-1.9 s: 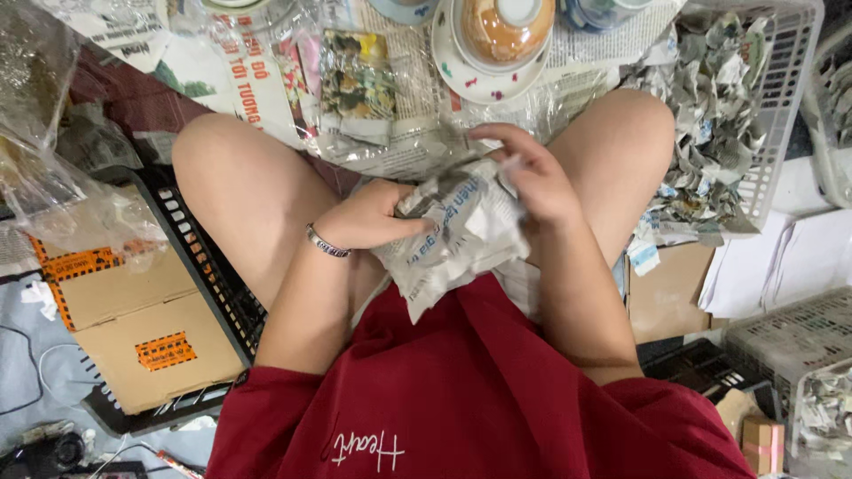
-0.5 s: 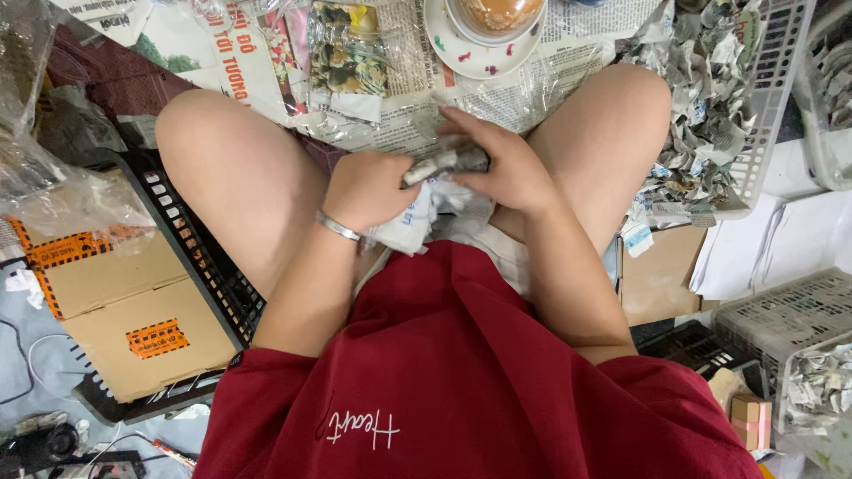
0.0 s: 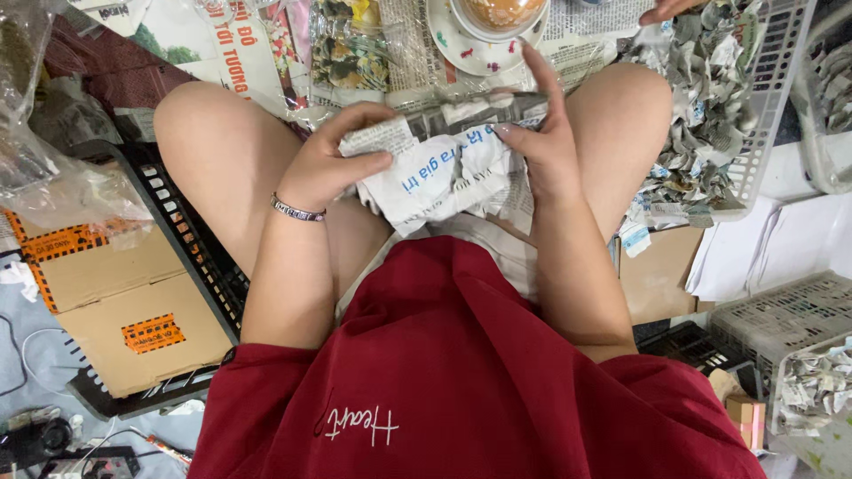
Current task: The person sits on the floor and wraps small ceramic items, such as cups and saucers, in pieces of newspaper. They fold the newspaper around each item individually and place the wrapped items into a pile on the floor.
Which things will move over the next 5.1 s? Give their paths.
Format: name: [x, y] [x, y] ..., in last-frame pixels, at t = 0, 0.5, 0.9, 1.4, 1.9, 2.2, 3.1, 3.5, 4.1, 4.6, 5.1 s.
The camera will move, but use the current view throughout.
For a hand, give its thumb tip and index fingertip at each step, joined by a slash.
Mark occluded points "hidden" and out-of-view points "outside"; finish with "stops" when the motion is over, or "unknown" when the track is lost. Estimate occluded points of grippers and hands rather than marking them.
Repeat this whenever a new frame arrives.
newspaper piece with blue headline: [439, 166] [441, 134] [431, 124] [436, 203] [442, 144] [427, 188] [423, 120] [428, 145] [446, 141] [431, 138] [439, 176]
left hand: [387, 161]/[390, 118] [387, 153]/[359, 68] [364, 120]/[353, 75] [402, 152]/[405, 127] [425, 159]/[422, 125] [419, 162]/[421, 154] [394, 123]/[385, 86] [378, 105]/[400, 105] [434, 167]/[427, 115] [428, 164]/[424, 160] [442, 204]/[437, 192]
right hand: [500, 136]/[520, 73] [498, 115]/[495, 104] [476, 154]/[479, 106] [460, 182]/[453, 130] [483, 120]/[507, 85] [455, 155]/[459, 122] [474, 136]/[455, 137] [455, 169]/[450, 145] [453, 158]/[450, 142] [433, 179]/[446, 136] [444, 210]/[423, 147]

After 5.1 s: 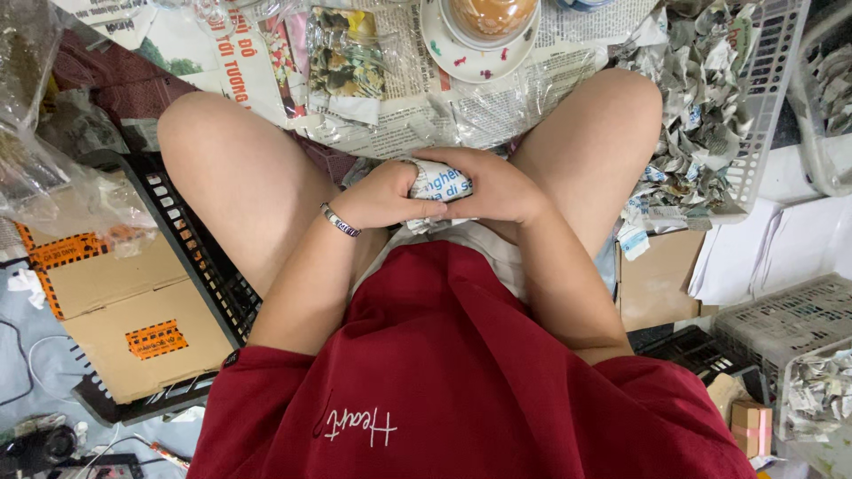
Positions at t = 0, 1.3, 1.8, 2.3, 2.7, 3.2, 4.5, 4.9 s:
newspaper piece with blue headline: [437, 182] [430, 162] [425, 128] [305, 79] [354, 81] [359, 70] [359, 64] [353, 71]
left hand: [439, 210]/[435, 198] [417, 139]/[414, 129] [416, 132]/[389, 116] [312, 99]/[322, 93] [340, 99]/[354, 109] [355, 79]/[363, 94] [369, 104]/[321, 67] [348, 107]/[329, 83]
right hand: [441, 216]/[420, 155] [436, 171]/[429, 156] [465, 146]/[458, 121] [406, 109]/[388, 55] [402, 100]/[393, 52] [426, 111]/[439, 64] [381, 106]/[385, 55] [385, 130]/[372, 64]

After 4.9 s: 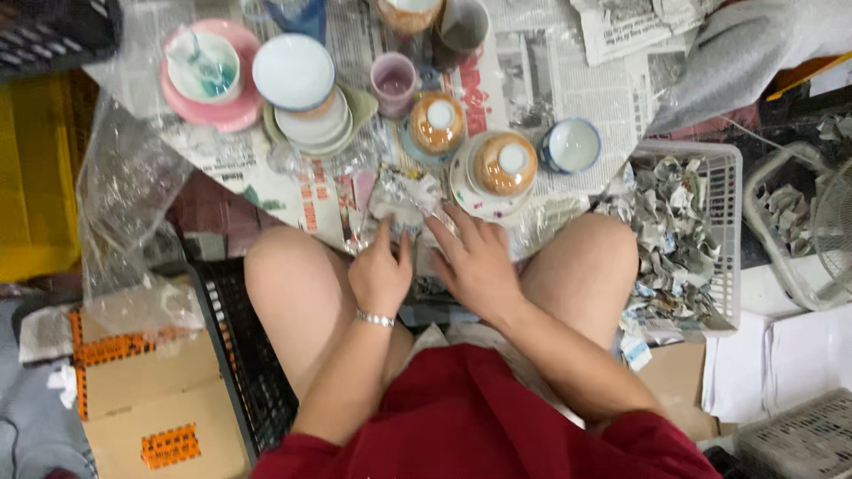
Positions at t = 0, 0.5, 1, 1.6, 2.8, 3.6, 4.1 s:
crumpled newspaper sheet with green and red print: hidden hidden outside [396, 215] [444, 310] [450, 325] [446, 321]
left hand: [405, 233]/[390, 216] [413, 211]/[415, 203] [388, 222]/[393, 214] [332, 250]/[343, 213] [432, 314]/[429, 274] [427, 302]/[450, 281] [406, 283]/[438, 272]
right hand: [438, 252]/[434, 209] outside outside [364, 263]/[384, 251] [460, 312]/[479, 300] [465, 315]/[487, 330] [468, 304]/[479, 321]

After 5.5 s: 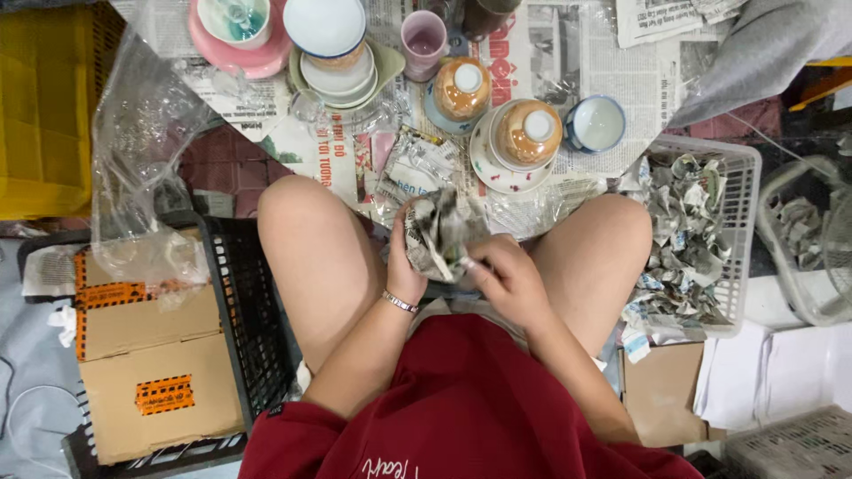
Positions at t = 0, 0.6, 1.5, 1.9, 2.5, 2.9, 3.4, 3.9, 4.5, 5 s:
crumpled newspaper sheet with green and red print: [443, 234] [460, 249] [473, 242] [457, 222] [456, 244] [471, 240] [469, 236] [456, 257] [464, 254] [441, 248]
white cup with blue patterned band: hidden hidden hidden hidden hidden hidden [530, 240] [635, 125] [609, 116] [607, 115]
left hand: [397, 218]/[418, 197] [410, 223]/[431, 197] [410, 220]/[431, 201] [423, 238]/[412, 200] [414, 218]/[427, 210] [443, 224]/[441, 223] [426, 218]/[422, 216] [451, 218]/[465, 210] [463, 241]/[463, 221] [448, 228]/[457, 215]
right hand: [474, 266]/[480, 255] [479, 252]/[483, 243] [551, 219]/[561, 214] [476, 258]/[492, 239] [478, 257]/[482, 248] [482, 254]/[488, 233] [542, 239]/[541, 218] [642, 139]/[652, 131] [620, 127]/[644, 113] [498, 251]/[528, 212]

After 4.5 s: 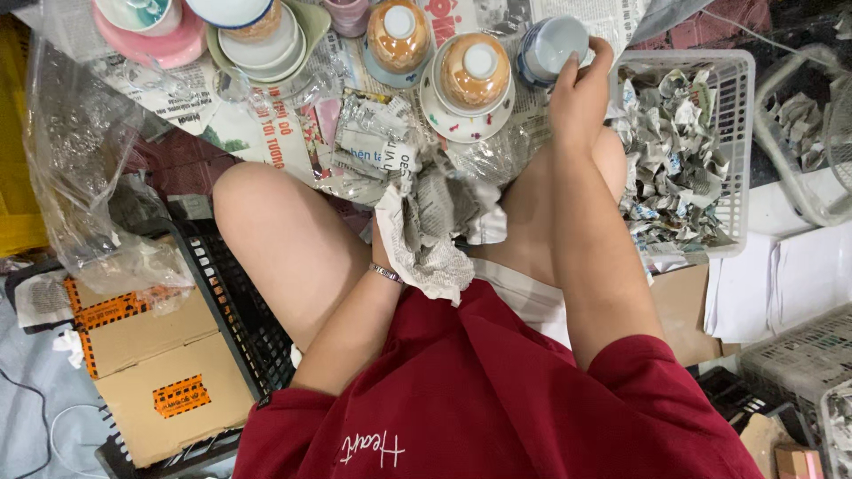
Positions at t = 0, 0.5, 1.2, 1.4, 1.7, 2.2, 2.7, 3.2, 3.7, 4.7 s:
crumpled newspaper sheet with green and red print: [426, 224] [402, 221] [463, 190] [442, 183] [419, 195] [420, 225] [424, 227] [428, 231] [431, 212] [425, 214]
white cup with blue patterned band: [556, 48] [538, 53] stops
left hand: [422, 211]/[421, 189] [406, 200]/[414, 184] [418, 199]/[420, 193] [367, 183]/[381, 174] [358, 182]/[383, 172] [370, 188]/[392, 176] [406, 210]/[410, 194] [404, 205]/[406, 190] [393, 199]/[400, 183] [381, 190]/[395, 182]
right hand: [573, 58]/[596, 38] [453, 216]/[475, 171] [490, 171]/[488, 149] [514, 165]/[506, 147] [499, 194]/[491, 179] [468, 211]/[456, 196] [466, 195]/[453, 191] [452, 207]/[476, 164] [499, 169]/[492, 161] [473, 188]/[473, 178]

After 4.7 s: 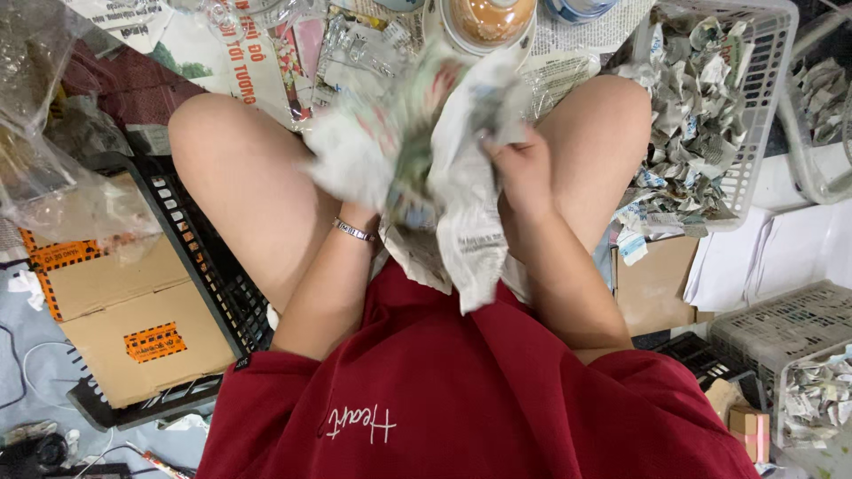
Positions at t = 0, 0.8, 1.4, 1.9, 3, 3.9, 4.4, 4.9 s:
crumpled newspaper sheet with green and red print: [429, 166] [438, 177] [440, 185] [435, 183] [437, 169] [400, 186] [423, 181] [433, 173]
left hand: [381, 135]/[397, 127] [419, 169]/[424, 145] [445, 206]/[447, 176] [411, 175]/[408, 152] [356, 140]/[359, 127] [411, 159]/[440, 138] [418, 165]/[432, 142] [435, 183]/[423, 167]
right hand: [485, 142]/[486, 130] [485, 162]/[476, 129] [488, 160]/[482, 143] [484, 166]/[485, 123] [520, 144]/[519, 122] [442, 178]/[456, 141] [487, 145]/[490, 124] [473, 157]/[538, 97]

